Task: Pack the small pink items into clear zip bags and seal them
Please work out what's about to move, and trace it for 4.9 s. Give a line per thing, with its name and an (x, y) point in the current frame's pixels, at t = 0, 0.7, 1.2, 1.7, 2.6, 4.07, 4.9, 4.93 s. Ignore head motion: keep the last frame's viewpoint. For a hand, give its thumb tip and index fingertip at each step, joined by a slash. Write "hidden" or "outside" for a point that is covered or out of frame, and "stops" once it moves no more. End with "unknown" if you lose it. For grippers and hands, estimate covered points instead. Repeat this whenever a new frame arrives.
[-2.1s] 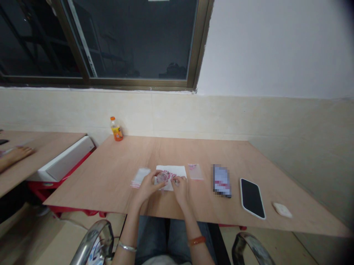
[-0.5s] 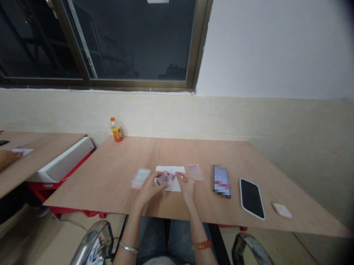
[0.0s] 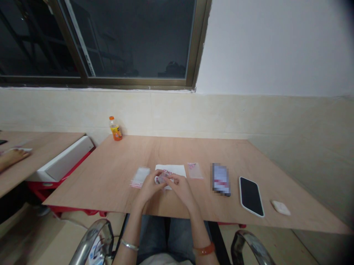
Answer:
clear zip bag: (163, 180) (167, 180) (167, 177) (168, 180) (169, 180) (186, 185) (195, 171) (195, 170)
left hand: (167, 182)/(167, 174) (165, 172)/(163, 171) (163, 170)/(161, 173) (165, 172)/(166, 174) (168, 172)/(170, 175) (183, 177)/(183, 177) (194, 182)/(197, 183) (194, 183)/(198, 182)
right hand: (165, 179)/(164, 179) (170, 176)/(171, 169) (174, 170)/(171, 172) (174, 171)/(173, 173) (171, 172)/(170, 172) (191, 178)/(189, 179) (198, 181)/(195, 175) (198, 181)/(195, 173)

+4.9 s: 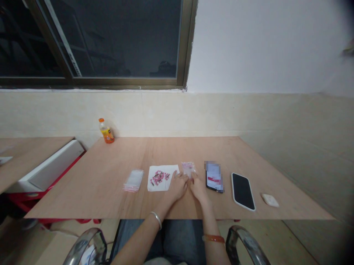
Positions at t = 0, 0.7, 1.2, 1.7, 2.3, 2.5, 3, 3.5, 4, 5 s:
clear zip bag: hidden hidden (135, 179) (134, 181) (134, 180) (137, 173) (151, 176) (155, 176) (158, 182) (149, 179)
left hand: (187, 182)/(192, 182) (173, 176)/(175, 169) (128, 184)/(118, 185) (121, 182)/(118, 179) (122, 179)/(122, 179) (135, 172)/(130, 171) (154, 173)/(152, 170) (158, 181)/(156, 164) (160, 187)/(166, 171) (155, 182)/(153, 176)
right hand: (192, 180)/(188, 173) (193, 176)/(190, 168) (171, 175)/(168, 170) (160, 178)/(154, 175) (159, 178)/(154, 175) (154, 178)/(151, 173) (157, 177)/(154, 178) (161, 174)/(160, 175) (161, 181)/(158, 179) (169, 176)/(167, 175)

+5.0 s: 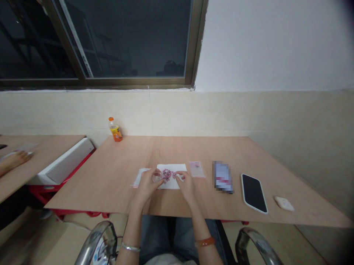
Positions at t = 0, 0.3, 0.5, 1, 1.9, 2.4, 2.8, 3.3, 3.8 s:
right hand: (177, 175)/(176, 173) (175, 178)/(175, 178) (175, 178)/(175, 178) (169, 173)/(168, 171) unknown

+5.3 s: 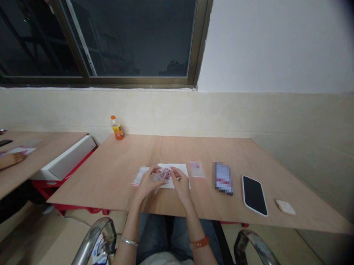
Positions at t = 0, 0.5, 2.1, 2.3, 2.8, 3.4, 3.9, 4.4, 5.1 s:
right hand: (172, 172)/(169, 169) (166, 181)/(165, 181) (171, 179)/(170, 179) (174, 176)/(174, 176) (181, 168)/(179, 169) (168, 173)/(164, 171) (171, 171)/(166, 172) (169, 179)/(169, 176) (172, 174)/(171, 174)

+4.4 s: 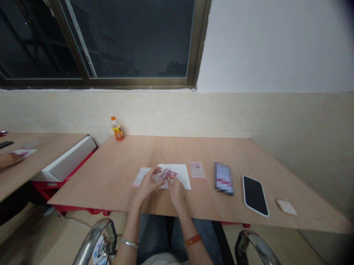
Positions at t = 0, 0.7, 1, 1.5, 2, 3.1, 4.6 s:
clear zip bag: (159, 177) (158, 177) (160, 178) (154, 175) (154, 175) (161, 177) (172, 178)
left hand: (165, 181)/(162, 170) (164, 181)/(161, 171) (164, 185)/(164, 172) (161, 178)/(159, 169) (160, 177)/(157, 168) (167, 179)/(163, 171) (166, 169)/(166, 171)
right hand: (170, 180)/(169, 177) (172, 175)/(171, 174) (168, 173)/(167, 171) (165, 179)/(164, 179) (163, 183)/(160, 181) (167, 176)/(164, 177) (181, 168)/(178, 169)

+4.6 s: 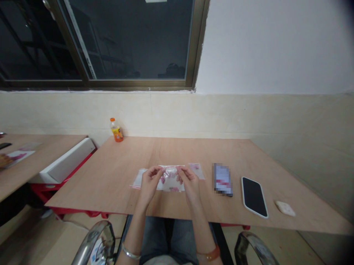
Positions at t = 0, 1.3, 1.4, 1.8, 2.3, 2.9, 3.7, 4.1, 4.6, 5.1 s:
clear zip bag: (171, 179) (169, 181) (169, 181) (170, 182) (169, 182) (170, 183) (184, 186) (198, 169) stops
left hand: (165, 170)/(165, 172) (167, 172)/(168, 175) (167, 172)/(168, 175) (169, 173)/(172, 173) (167, 172)/(169, 174) (162, 171)/(164, 175) (179, 176)/(181, 179) (190, 164)/(194, 164) (194, 182)/(200, 179) (194, 185)/(199, 183)
right hand: (179, 169)/(177, 170) (172, 172)/(170, 173) (171, 173)/(170, 173) (171, 174)/(170, 173) (172, 172)/(169, 173) (174, 169)/(169, 175) (190, 180)/(187, 180) (205, 166)/(201, 166) (203, 183)/(196, 174) (200, 183)/(194, 179)

